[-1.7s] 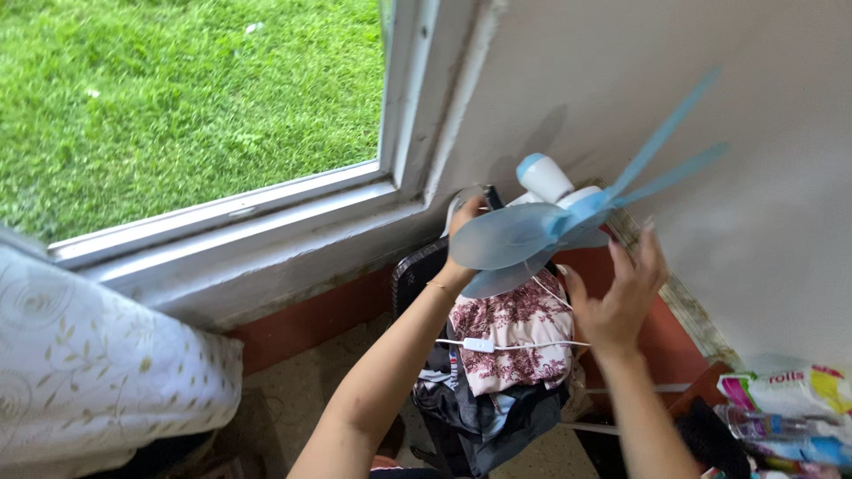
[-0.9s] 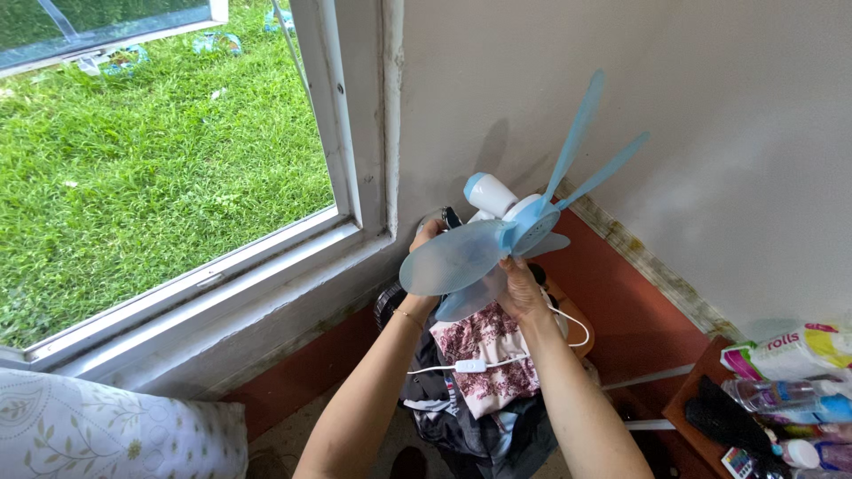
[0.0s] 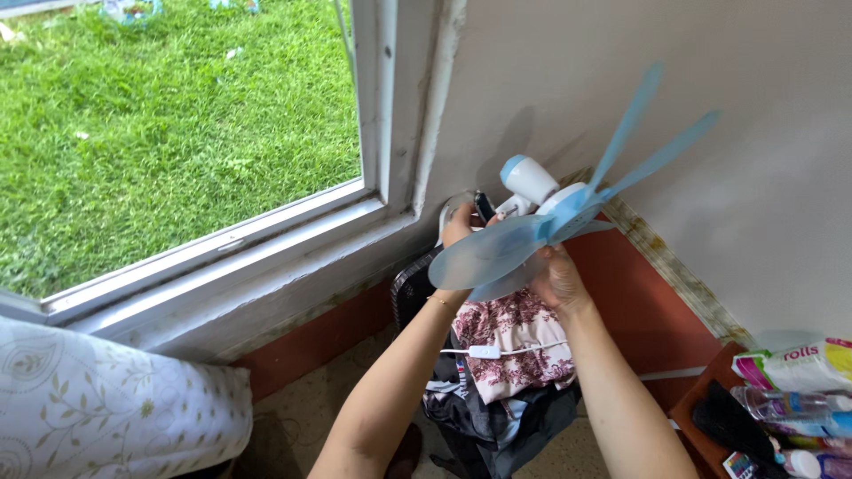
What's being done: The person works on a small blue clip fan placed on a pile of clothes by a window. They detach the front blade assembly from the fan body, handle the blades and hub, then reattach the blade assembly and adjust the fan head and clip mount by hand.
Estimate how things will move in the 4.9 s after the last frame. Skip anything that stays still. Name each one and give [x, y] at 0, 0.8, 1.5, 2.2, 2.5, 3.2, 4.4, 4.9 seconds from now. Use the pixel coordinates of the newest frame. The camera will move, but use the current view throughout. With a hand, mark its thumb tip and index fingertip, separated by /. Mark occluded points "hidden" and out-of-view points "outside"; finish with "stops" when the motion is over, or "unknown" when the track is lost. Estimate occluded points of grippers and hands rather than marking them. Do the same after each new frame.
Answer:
blue and white clip fan: [560, 213] [587, 206] [588, 211] [602, 203] [600, 202] [610, 191] [591, 196] [586, 197]
left hand: [500, 217]/[482, 211] [518, 212]/[500, 206] [525, 212]/[506, 212] [535, 210]/[522, 185] [540, 206]/[524, 213] [540, 197]/[521, 201] [523, 203]/[508, 199] [522, 201]/[508, 211]
right hand: [542, 248]/[522, 222] [562, 246]/[540, 221] [581, 244]/[576, 210] [592, 235]/[588, 209] [592, 231]/[589, 207] [594, 231]/[591, 198] [577, 233]/[580, 200] [576, 232]/[579, 195]

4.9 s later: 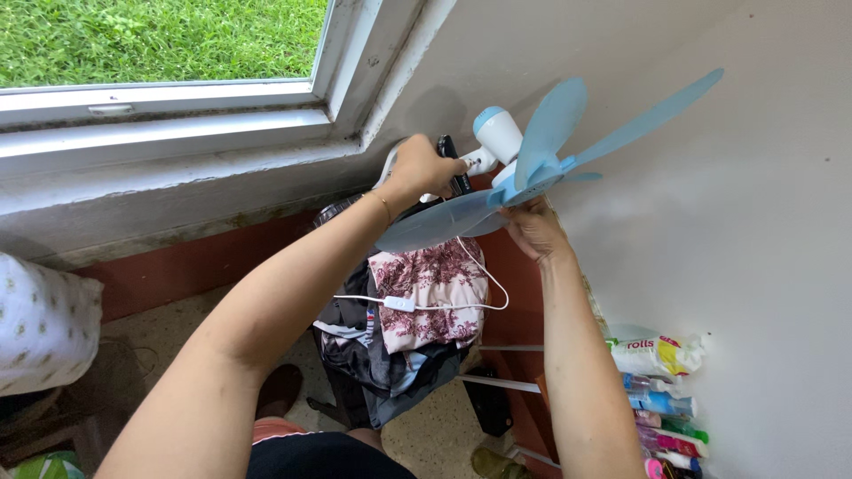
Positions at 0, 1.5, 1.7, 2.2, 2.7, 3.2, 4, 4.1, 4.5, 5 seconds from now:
left hand: [464, 166]/[446, 173] [466, 165]/[448, 175] [471, 167]/[448, 163] [470, 164]/[454, 158] [468, 166]/[447, 168] [468, 165]/[455, 151] [467, 168]/[453, 152] [466, 164]/[449, 155] [467, 169]/[447, 165] [462, 171]/[452, 153]

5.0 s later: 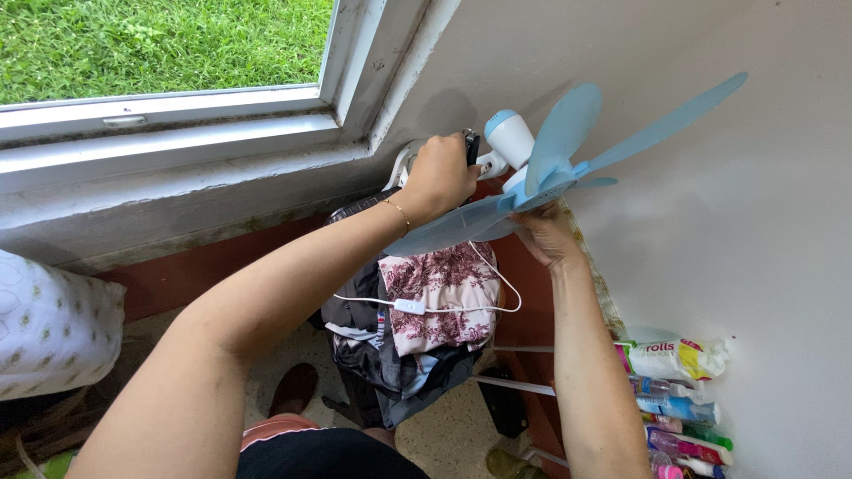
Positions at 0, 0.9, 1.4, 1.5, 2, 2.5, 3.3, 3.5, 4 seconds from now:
blue and white clip fan: [528, 184] [506, 182] [490, 178] [493, 176] [484, 172] stops
left hand: [473, 171]/[463, 153] [449, 168]/[434, 171] [432, 161]/[418, 160] [434, 160]/[422, 160] [414, 159]/[410, 158] [422, 158]/[408, 160] [420, 158]/[413, 163] stops
right hand: [510, 214]/[521, 187] [483, 212]/[484, 192] [474, 206]/[541, 178] [476, 209]/[559, 164] [463, 195]/[547, 156] [459, 200]/[511, 146] [461, 205]/[509, 150] [462, 205]/[509, 150] [462, 200]/[513, 144]

